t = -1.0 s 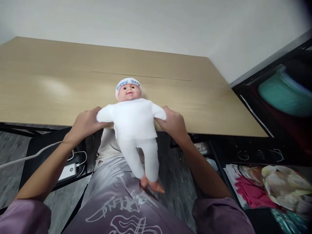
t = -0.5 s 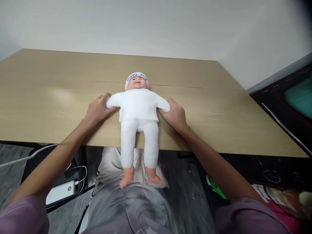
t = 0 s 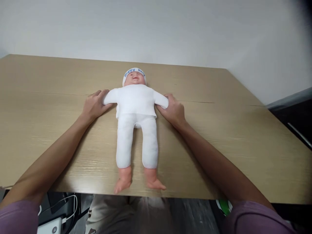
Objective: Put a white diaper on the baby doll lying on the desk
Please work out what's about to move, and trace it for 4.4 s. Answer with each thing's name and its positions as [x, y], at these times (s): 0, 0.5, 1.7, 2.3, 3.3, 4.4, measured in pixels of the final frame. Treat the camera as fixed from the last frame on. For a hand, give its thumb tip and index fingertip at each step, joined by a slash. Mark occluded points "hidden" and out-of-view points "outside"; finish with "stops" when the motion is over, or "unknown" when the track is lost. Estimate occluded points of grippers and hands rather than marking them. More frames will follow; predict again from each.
baby doll in white outfit: [136, 112] [139, 103] stops
white disposable diaper: [152, 213] [152, 213] [152, 213] [153, 211] [142, 223] [137, 188]
right hand: [157, 105]/[163, 98] [158, 102]/[162, 94] [170, 185]/[172, 177] [161, 209]/[160, 201] [150, 226]/[157, 204] [130, 192]/[124, 172]

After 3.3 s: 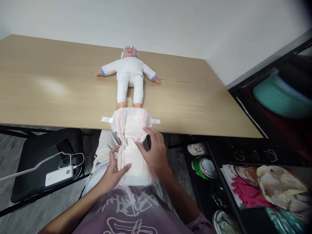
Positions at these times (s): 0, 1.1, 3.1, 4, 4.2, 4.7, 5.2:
white disposable diaper: [133, 144] [130, 127] [127, 93] [126, 95] [126, 95] [129, 75] [128, 84]
left hand: [131, 162]/[121, 146] [130, 105]/[142, 106] [125, 95]/[129, 86] [117, 108]/[118, 102] [118, 104]/[117, 101] [122, 63]/[120, 67] [121, 65]/[119, 78]
right hand: [137, 141]/[141, 129] [125, 129]/[121, 117] [140, 95]/[132, 84] [140, 105]/[134, 98] [135, 105]/[132, 98] [138, 65]/[136, 69] unknown

